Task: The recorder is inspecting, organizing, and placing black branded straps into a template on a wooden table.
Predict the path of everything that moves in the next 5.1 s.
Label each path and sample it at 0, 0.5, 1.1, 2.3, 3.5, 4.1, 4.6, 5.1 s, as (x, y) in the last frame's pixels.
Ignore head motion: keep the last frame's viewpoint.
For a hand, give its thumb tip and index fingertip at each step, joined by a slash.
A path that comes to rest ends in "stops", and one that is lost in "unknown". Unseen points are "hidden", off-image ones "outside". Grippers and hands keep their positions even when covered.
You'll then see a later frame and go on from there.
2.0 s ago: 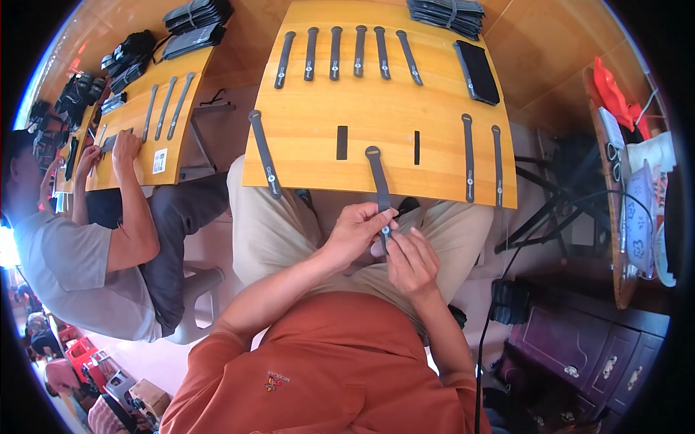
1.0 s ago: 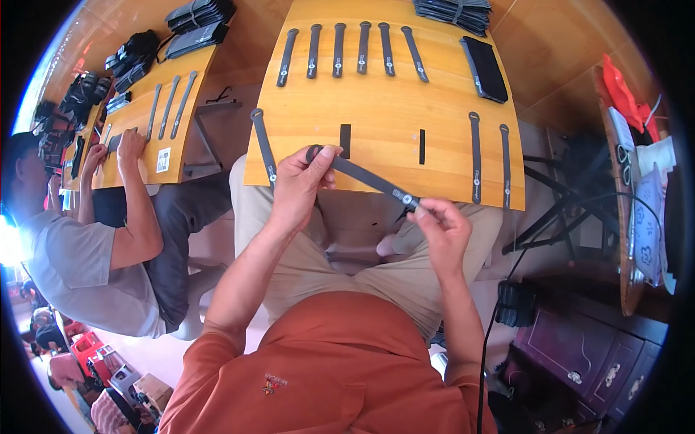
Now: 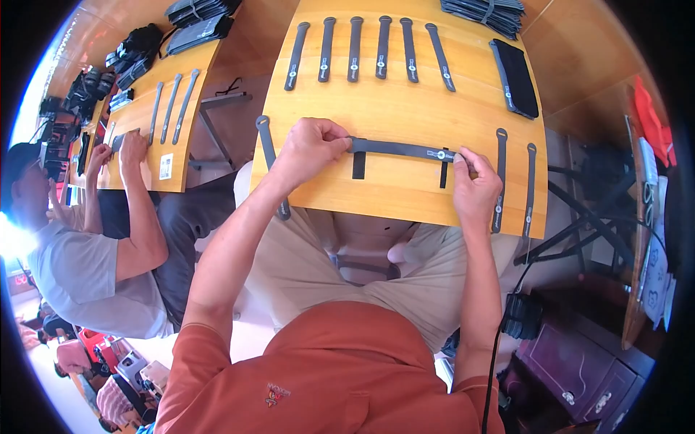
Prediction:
black branded strap: (269, 157) (269, 157) (269, 157) (269, 157) (269, 157) (269, 157) (269, 157) (280, 179)
left hand: (347, 142)/(345, 143) (348, 144)/(343, 144) (348, 144)/(343, 143) (349, 145)/(344, 145) (348, 144)/(349, 140) (361, 145)/(348, 139) (360, 142)/(348, 138) (278, 142)/(276, 137)
right hand: (460, 159)/(462, 150) (463, 158)/(463, 150) (463, 158)/(463, 150) (462, 160)/(463, 151) (461, 156)/(461, 152) (459, 155)/(459, 155) (405, 177)/(428, 147) (327, 230)/(331, 196)

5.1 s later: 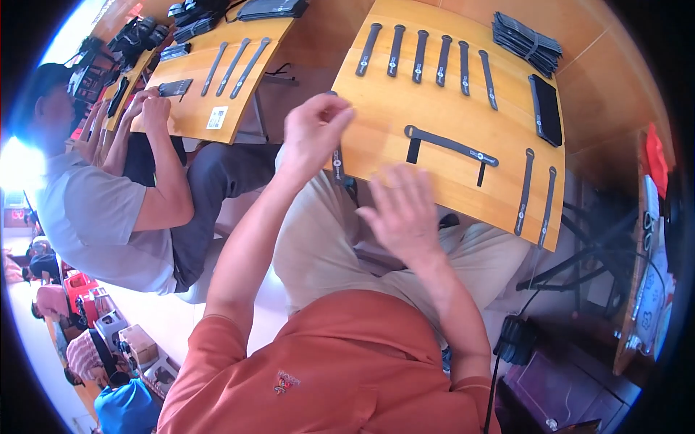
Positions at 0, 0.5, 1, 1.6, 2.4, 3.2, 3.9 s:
black branded strap: (337, 152) (324, 169) (386, 186) (447, 163) (447, 164) (445, 166) (442, 168)
left hand: (350, 114)/(346, 111) (333, 179)/(344, 184) (344, 158)/(357, 171) (408, 142)/(406, 147) (400, 145)/(397, 147) stops
right hand: (372, 206)/(385, 174) (354, 213)/(345, 204) (439, 218)/(441, 209) (494, 179)/(495, 174) (496, 172)/(498, 167) (497, 175)/(498, 171) (494, 176)/(495, 172)

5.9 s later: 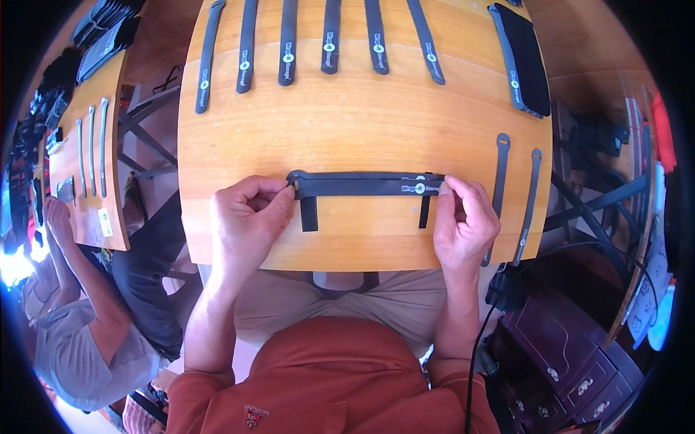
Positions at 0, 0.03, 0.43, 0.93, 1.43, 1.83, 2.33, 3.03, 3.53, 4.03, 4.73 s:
black branded strap: (498, 195) (498, 195) (498, 195) (498, 195) (498, 195) (498, 195) (498, 195) (498, 195) (498, 195) (487, 225) (402, 292)
left hand: (289, 191)/(289, 193) (289, 191)/(289, 193) (289, 191)/(289, 193) (288, 189)/(288, 191) (293, 185)/(290, 184) (291, 180)/(284, 179) (289, 181)/(282, 177) (323, 215)/(315, 173) (316, 215)/(304, 165) (389, 300)/(390, 280) (378, 282)/(390, 277)
right hand: (447, 187)/(449, 178) (447, 187)/(449, 178) (446, 188)/(448, 178) (444, 187)/(447, 177) (447, 182)/(448, 172) (447, 180)/(448, 171) (448, 176)/(447, 168) (379, 207)/(397, 168) (407, 208)/(433, 170) (460, 268)/(476, 254) (428, 306)/(433, 306)

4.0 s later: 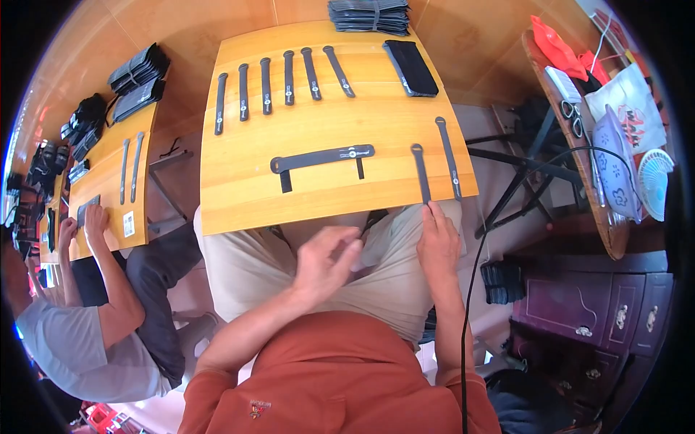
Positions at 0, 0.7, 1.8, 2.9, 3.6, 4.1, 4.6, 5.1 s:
black branded strap: (422, 182) (358, 225) (320, 165) stops
left hand: (355, 243)/(352, 230) (332, 206)/(344, 210) (275, 170)/(278, 169) (273, 178)/(273, 177) (274, 180)/(274, 179) stops
right hand: (417, 226)/(424, 207) (393, 250)/(393, 242) (368, 158)/(369, 151) (371, 159)/(372, 152) (372, 160)/(374, 154) stops

